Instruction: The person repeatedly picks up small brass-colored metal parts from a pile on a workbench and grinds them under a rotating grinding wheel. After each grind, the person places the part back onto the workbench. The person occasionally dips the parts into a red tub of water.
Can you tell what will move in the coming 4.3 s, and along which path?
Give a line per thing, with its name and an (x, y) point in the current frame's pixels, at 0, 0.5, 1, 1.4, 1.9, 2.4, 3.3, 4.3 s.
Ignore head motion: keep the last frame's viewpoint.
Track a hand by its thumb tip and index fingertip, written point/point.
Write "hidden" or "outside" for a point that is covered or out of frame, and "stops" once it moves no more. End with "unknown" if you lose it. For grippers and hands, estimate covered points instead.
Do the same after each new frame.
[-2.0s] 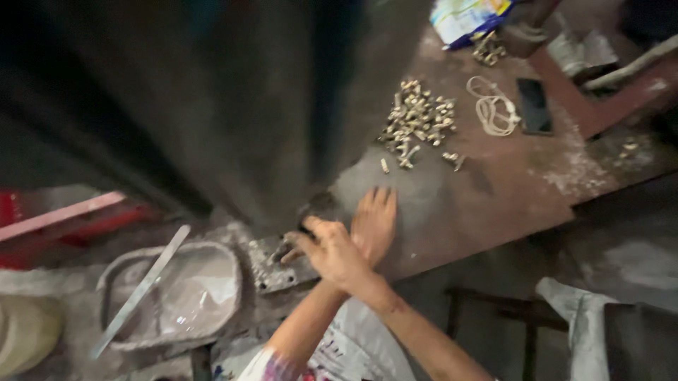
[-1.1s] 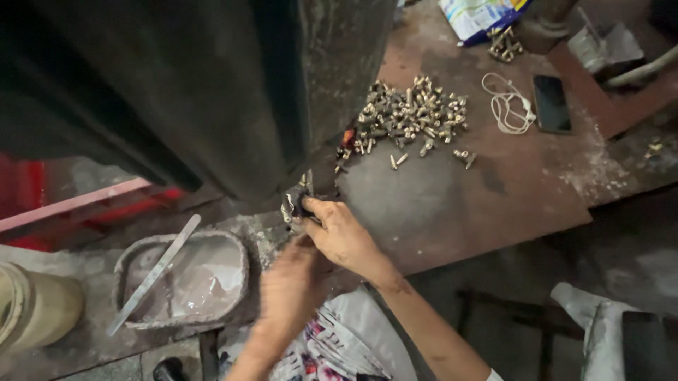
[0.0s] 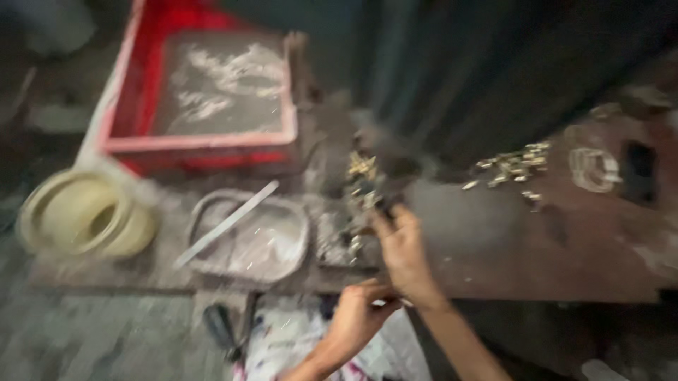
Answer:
black holder block: (383, 207) (382, 189) (383, 194) (381, 199) (384, 199) (386, 198) (386, 238) (388, 205)
brass valve body: (355, 246) (355, 246) (355, 246) (355, 246) (355, 246) (355, 246) (372, 232) (377, 205)
small brass plug: (404, 303) (282, 234) (312, 249) (345, 262) (335, 255) (324, 249) hidden hidden
left hand: (387, 297)/(393, 283) (286, 254)/(292, 245) (304, 259)/(305, 250) (344, 275)/(342, 263) (340, 251)/(341, 228) (327, 265)/(322, 244) (342, 242)/(353, 220) (344, 204)/(344, 184)
right hand: (373, 214)/(367, 211) (376, 205)/(367, 195) (373, 205)/(366, 199) (374, 209)/(367, 204) (377, 214)/(368, 210) (380, 214)/(371, 205) (379, 248)/(376, 237) (378, 216)/(371, 207)

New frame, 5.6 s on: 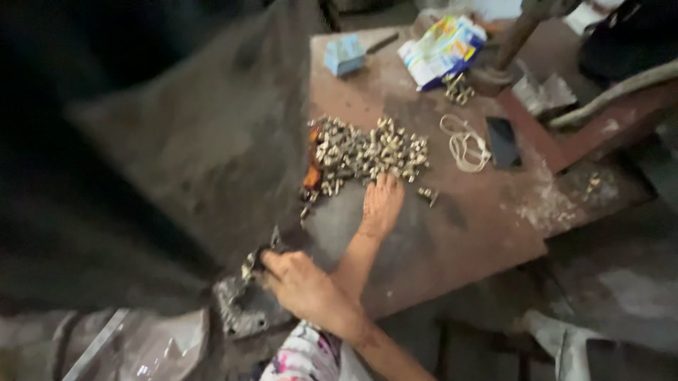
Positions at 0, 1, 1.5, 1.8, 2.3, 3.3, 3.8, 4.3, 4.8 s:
black holder block: (262, 257) (264, 258) (254, 267) (256, 263) (255, 281) (251, 283) (249, 280) (252, 276) (254, 275)
brass valve body: (248, 267) (248, 276) (238, 277) (239, 269) (236, 286) (231, 295) (229, 295) (234, 285) (235, 288)
brass valve body: hidden (239, 312) (247, 326) stops
small brass plug: (364, 205) (364, 205) (364, 205) (366, 202) outside (233, 365) (246, 345) (228, 346) (208, 347)
left hand: (389, 204)/(391, 192) (257, 354)/(259, 313) (331, 282)/(331, 253) (372, 216)/(375, 200) (188, 379)/(190, 362) outside/(226, 372) (249, 366)/(240, 353) (229, 334)/(221, 306) (216, 363)/(205, 336)
right hand: (260, 282)/(261, 267) (265, 283)/(250, 277) (249, 288)/(250, 269) (252, 280)/(254, 261) (245, 293)/(242, 291) (244, 298)/(239, 297) (244, 296)/(235, 289) (248, 295)/(241, 285) (249, 299)/(239, 290)

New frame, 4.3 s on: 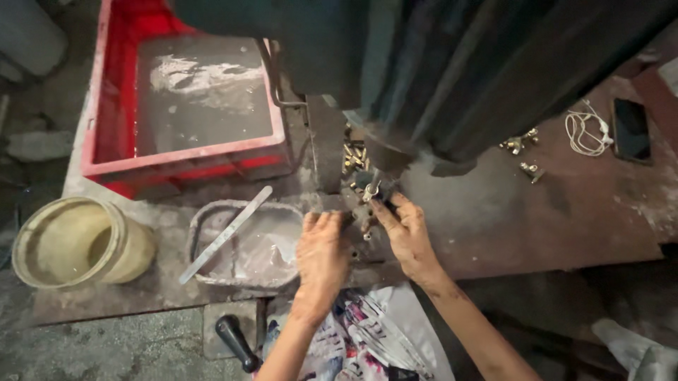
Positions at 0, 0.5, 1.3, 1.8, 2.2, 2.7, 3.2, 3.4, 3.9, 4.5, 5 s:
black holder block: (379, 190) (385, 189) (386, 265) (380, 224) (388, 196) (370, 206) (375, 198) (378, 195) (384, 186) stops
brass valve body: (370, 192) (374, 193) (368, 274) hidden hidden hidden hidden hidden hidden hidden hidden
brass valve body: (367, 232) (367, 232) (367, 232) (363, 224) (371, 199) hidden hidden hidden (369, 180) (364, 187) (374, 192)
bunch of brass parts: (498, 111) (498, 111) (498, 111) (498, 111) (498, 111) (498, 111) (487, 106) (483, 135) (457, 200) (435, 216) (435, 216)
left hand: (344, 237)/(342, 212) (342, 252)/(331, 231) (359, 279)/(360, 270) (358, 242)/(356, 217) (358, 232)/(352, 215) (470, 178)/(478, 148) (490, 158)/(485, 117) (491, 179)/(494, 139) (459, 240)/(468, 199) (423, 237)/(427, 229) (393, 272)/(406, 250)
right hand: (374, 206)/(366, 197) (378, 207)/(368, 199) (384, 280)/(385, 263) (379, 237)/(379, 221) (374, 205)/(368, 206) (368, 214)/(373, 210) (386, 205)/(374, 183) (378, 204)/(378, 195) (373, 193)/(371, 188) (369, 193)/(367, 184) (380, 207)/(365, 197)

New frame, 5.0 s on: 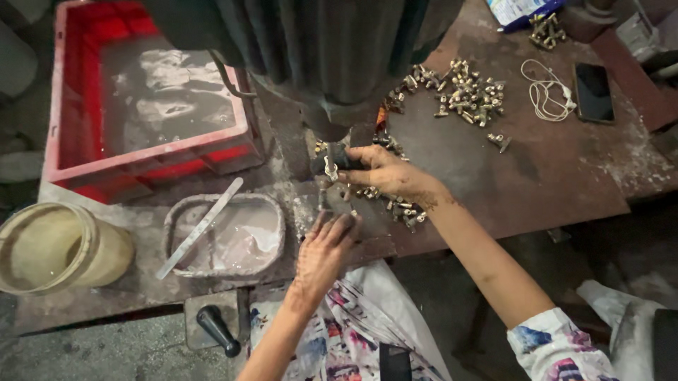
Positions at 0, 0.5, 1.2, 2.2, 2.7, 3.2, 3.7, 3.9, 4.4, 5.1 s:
black holder block: (340, 159) (333, 166) (341, 170) (339, 172) (335, 170) (340, 169) (341, 171) (346, 177) (364, 262) (346, 170)
brass valve body: (331, 168) (323, 174) (329, 171) (329, 175) (327, 175) (331, 175) (331, 176) (326, 175) (333, 271) hidden
brass valve body: (351, 217) (319, 219) (319, 219) (319, 219) (319, 219) (319, 219) (319, 219) (319, 219) (319, 219) (329, 168)
small brass plug: hidden hidden (258, 253) (316, 245) (299, 225) (300, 220) hidden hidden hidden hidden
left hand: (358, 245)/(367, 222) (353, 236)/(357, 213) (269, 262)/(270, 251) (312, 257)/(307, 250) (306, 227)/(301, 217) (303, 234)/(294, 216) (288, 218)/(264, 192) (307, 204)/(308, 171) (320, 274)/(323, 258) (325, 190)/(320, 166)
right hand: (337, 182)/(324, 175) (331, 185)/(318, 176) (338, 182)/(333, 171) (334, 181)/(324, 179) (331, 183)/(322, 177) (337, 186)/(326, 180) (339, 187)/(329, 183) (340, 198)/(331, 190) (351, 265)/(348, 246) (338, 188)/(330, 179)

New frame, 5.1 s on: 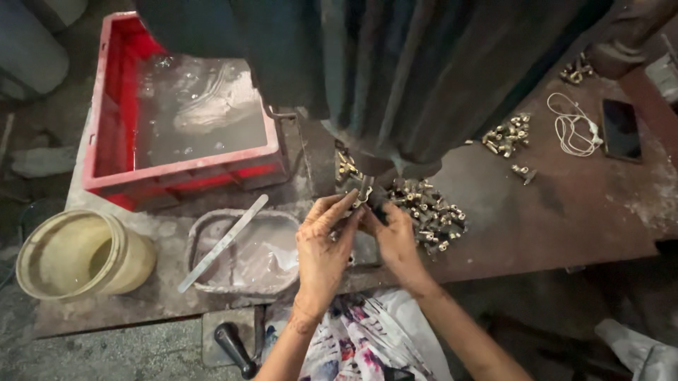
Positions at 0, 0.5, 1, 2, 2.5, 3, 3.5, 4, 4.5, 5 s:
black holder block: (375, 195) (372, 200) (367, 193) (373, 198) (367, 191) (365, 193) (367, 199) (371, 196) (374, 202) (385, 289)
brass valve body: (362, 195) (356, 200) (354, 196) (357, 199) (360, 195) (358, 197) (359, 202) (361, 197) (359, 201) (359, 301)
brass valve body: hidden hidden (393, 290) (350, 235) stops
small brass plug: hidden hidden hidden hidden (276, 253) (306, 261) (340, 256) hidden hidden hidden
left hand: (357, 217)/(353, 192) (401, 237)/(401, 228) (388, 280)/(397, 267) (402, 270)/(403, 260) (278, 267)/(285, 254) (306, 270)/(305, 259) (344, 266)/(338, 254) (334, 235)/(332, 218) (340, 230)/(345, 198) (344, 296)/(347, 283)
right hand: (366, 212)/(358, 202) (362, 214)/(357, 207) (366, 206)/(353, 204) (360, 208)/(351, 201) (362, 206)/(353, 198) (362, 208)/(354, 201) (359, 210)/(352, 203) (363, 207)/(355, 201) (366, 226)/(360, 214) (377, 292)/(372, 272)

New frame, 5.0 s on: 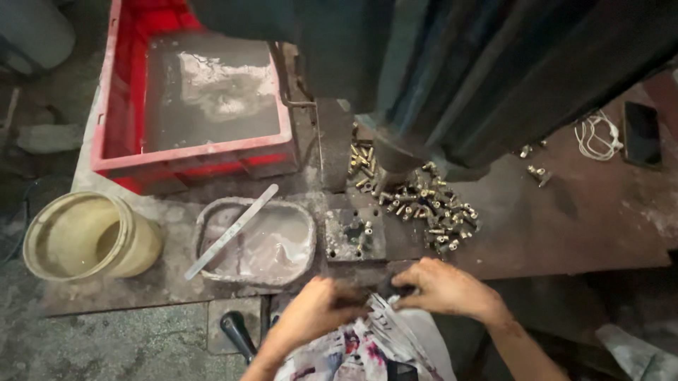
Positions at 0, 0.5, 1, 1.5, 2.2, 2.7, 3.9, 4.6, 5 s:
black holder block: (397, 286) (383, 225) (396, 195) (389, 195) (395, 183) (396, 183) (390, 188) stops
brass valve body: (366, 231) (364, 227) (382, 195) (373, 190) (379, 187) (383, 192) stops
brass valve body: hidden hidden hidden hidden (432, 266) (361, 225) (362, 239) stops
small brass plug: hidden hidden hidden hidden hidden hidden (297, 254) (349, 250) hidden
left hand: (357, 292)/(360, 278) (368, 245)/(359, 223) (372, 213)/(360, 190) (435, 249)/(445, 224) (406, 268)/(408, 251) (361, 249)/(366, 223) (294, 255)/(297, 246) (348, 266)/(345, 255) (353, 236)/(347, 222)
right hand: (389, 288)/(384, 268) (379, 238)/(385, 216) (385, 209)/(381, 200) (379, 198)/(373, 199) (389, 199)/(375, 188) (390, 203)/(375, 188) (384, 204)/(376, 196) (379, 200)/(370, 193) (380, 205)/(371, 202)

